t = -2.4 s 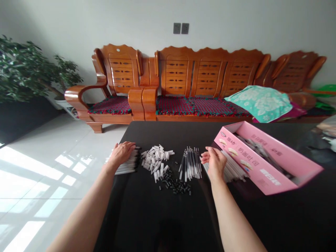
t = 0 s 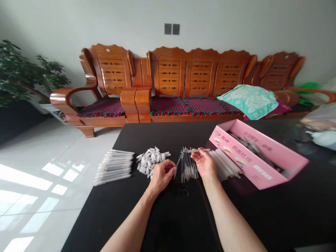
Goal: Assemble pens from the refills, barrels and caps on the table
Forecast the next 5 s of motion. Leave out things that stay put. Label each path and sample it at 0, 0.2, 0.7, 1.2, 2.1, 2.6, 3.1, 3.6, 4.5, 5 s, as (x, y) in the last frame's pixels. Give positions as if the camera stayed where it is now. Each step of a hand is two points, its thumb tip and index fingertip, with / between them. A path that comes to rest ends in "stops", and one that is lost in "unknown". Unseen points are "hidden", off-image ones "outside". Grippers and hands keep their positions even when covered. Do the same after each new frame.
translucent white pen barrel: (200, 150) (201, 150) (199, 152) (199, 152) (187, 155) (191, 153) (190, 154) (187, 155) stops
left hand: (176, 168)/(176, 169) (175, 168)/(176, 169) (172, 164)/(172, 166) (167, 165)/(171, 164) (167, 159)/(168, 152) (173, 165)/(176, 163) (172, 162)/(174, 160) (175, 161)/(172, 162) (176, 162)/(172, 164) (173, 160)/(174, 162)
right hand: (200, 151)/(199, 149) (201, 151)/(201, 148) (200, 151)/(200, 149) (199, 151)/(199, 150) (191, 154)/(190, 152) (194, 152)/(192, 151) (192, 153)/(192, 151) (189, 153)/(188, 153) stops

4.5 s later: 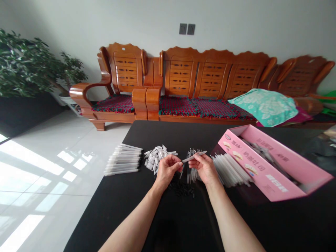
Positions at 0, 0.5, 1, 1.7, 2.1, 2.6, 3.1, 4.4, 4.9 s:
left hand: (184, 162)/(180, 164) (181, 159)/(181, 162) (183, 162)/(180, 163) (181, 160)/(180, 166) (180, 160)/(180, 166) (181, 161)/(180, 166) (183, 166)/(181, 167) (170, 168)/(173, 166) (171, 158)/(172, 156)

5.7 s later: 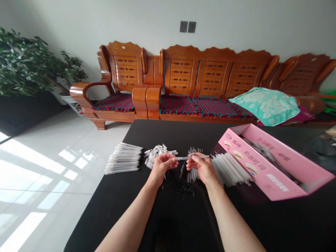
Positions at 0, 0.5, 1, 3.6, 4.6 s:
translucent white pen cap: (175, 159) (181, 162) (184, 161) hidden hidden
left hand: (178, 158)/(176, 158) (183, 161)/(181, 163) (184, 163)/(186, 164) (185, 186)/(184, 193) (174, 168)/(173, 169)
right hand: (193, 156)/(190, 156) (192, 156)/(190, 157) (193, 156)/(190, 157) (207, 151)/(207, 151) (200, 158)/(199, 160)

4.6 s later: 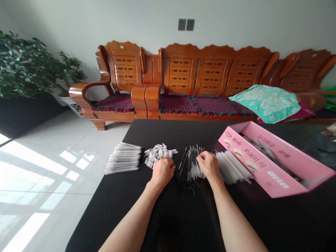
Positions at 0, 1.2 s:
left hand: (174, 167)/(173, 168) (180, 160)/(181, 161)
right hand: (199, 156)/(198, 159) (186, 161)/(186, 164)

